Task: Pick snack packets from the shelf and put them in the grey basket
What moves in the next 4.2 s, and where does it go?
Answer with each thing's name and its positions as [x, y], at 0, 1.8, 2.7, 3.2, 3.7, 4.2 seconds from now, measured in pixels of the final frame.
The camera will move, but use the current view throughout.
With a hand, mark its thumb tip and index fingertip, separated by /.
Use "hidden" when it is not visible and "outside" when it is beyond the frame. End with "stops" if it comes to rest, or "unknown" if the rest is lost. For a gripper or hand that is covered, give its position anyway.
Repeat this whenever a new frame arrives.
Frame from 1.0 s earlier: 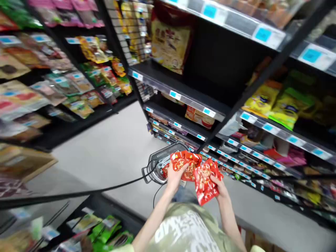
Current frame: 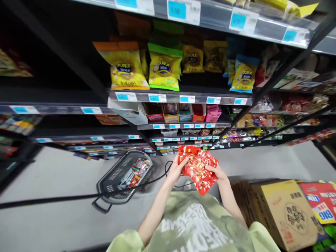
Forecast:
bunch of red snack packets: [187, 157] [186, 152] [201, 141] [221, 128] [230, 128] [227, 129]
bunch of red snack packets: [202, 172] [180, 159] [222, 122] [223, 133] [231, 131] [229, 132]
left hand: [188, 157]/[186, 151] [177, 147]/[179, 152] [202, 140]/[198, 139] unknown
right hand: [205, 166]/[204, 159] [184, 157]/[181, 157] [223, 132]/[223, 129] [224, 137]/[225, 129] [227, 137]/[225, 132] [228, 135]/[225, 129]

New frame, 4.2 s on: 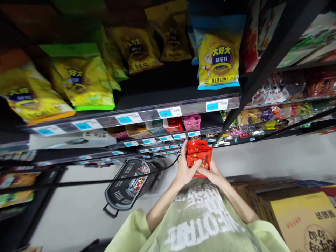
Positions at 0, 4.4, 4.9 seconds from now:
bunch of red snack packets: [198, 153] [171, 121] hidden
bunch of red snack packets: [200, 159] [172, 123] hidden
left hand: [200, 158]/[187, 139] [167, 123]/[163, 115] [167, 123]/[167, 115]
right hand: [196, 166]/[196, 151] [172, 117]/[169, 114] unknown

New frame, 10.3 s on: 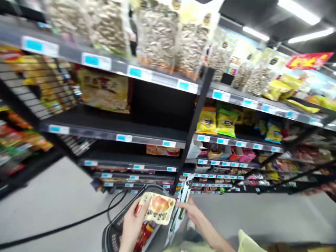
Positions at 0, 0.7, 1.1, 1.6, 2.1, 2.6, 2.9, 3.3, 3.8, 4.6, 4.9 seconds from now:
cream snack packet with orange picture: [157, 208] [220, 184] [230, 185] [213, 180] [215, 179] [211, 182] [212, 193] [213, 192] [210, 167] [199, 160] [196, 159]
long light-blue snack packets: hidden [230, 201] [243, 210] [259, 220] [255, 216] [252, 216] [253, 217] [252, 216] [248, 170] [202, 142] [200, 143]
left hand: [149, 201]/[146, 198] [226, 186]/[206, 170] [236, 191]/[215, 172] [220, 182]/[205, 174] [221, 183]/[208, 177] [213, 182]/[205, 179] [215, 184]/[214, 190] [215, 184]/[217, 187] [210, 162]/[203, 153] [198, 154]/[194, 148] [196, 153]/[193, 151]

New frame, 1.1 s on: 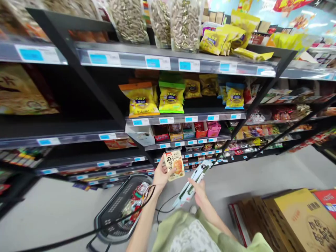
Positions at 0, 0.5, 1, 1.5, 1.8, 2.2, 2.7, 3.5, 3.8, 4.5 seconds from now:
cream snack packet with orange picture: [174, 165] [147, 163] [146, 163] [145, 166] [143, 177] [146, 175] [148, 151] [137, 146] stops
long light-blue snack packets: [193, 184] [213, 189] [209, 186] [206, 186] [207, 187] [206, 187] [193, 146] [140, 125] [133, 126] [134, 130]
left hand: [176, 169]/[161, 154] [150, 165]/[139, 159] [149, 165]/[140, 162] [143, 166]/[141, 164] [149, 168]/[148, 173] [152, 167]/[153, 170] [145, 146]/[139, 138] [132, 140]/[131, 134] [128, 139]/[129, 138] [133, 140]/[129, 138]
right hand: [189, 179]/[192, 178] [209, 184]/[211, 182] [205, 183]/[208, 181] [202, 183]/[205, 180] [203, 184]/[205, 181] [202, 183]/[204, 182] [181, 143]/[189, 140] [125, 124]/[131, 124] [122, 132]/[126, 117] [132, 133]/[124, 127]

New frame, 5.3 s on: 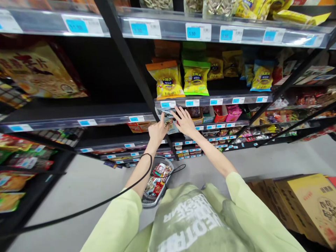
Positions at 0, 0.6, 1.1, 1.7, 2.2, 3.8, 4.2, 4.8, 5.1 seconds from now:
cream snack packet with orange picture: [168, 125] [184, 149] [206, 154] [213, 161] [216, 151] hidden hidden hidden hidden
left hand: [169, 124]/[161, 114] [179, 144]/[179, 147] unknown
right hand: [176, 122]/[170, 112] [186, 151]/[186, 146] [211, 158]/[209, 159] [216, 162]/[216, 163] [217, 153]/[218, 152] [161, 176]/[160, 172] unknown

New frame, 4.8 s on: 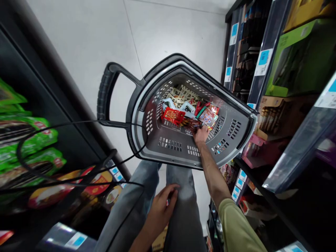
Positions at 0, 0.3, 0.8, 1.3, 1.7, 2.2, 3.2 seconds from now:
bunch of brown snack packets with yellow tops: [190, 124] [192, 125] [191, 125] [192, 133] outside hidden hidden
left hand: [176, 191]/[179, 187] [174, 190]/[178, 186] [173, 189]/[176, 185] [180, 217]/[188, 211] unknown
right hand: [194, 132]/[197, 129] [192, 134]/[192, 131] [192, 133]/[190, 131] [197, 145]/[199, 142] outside unknown

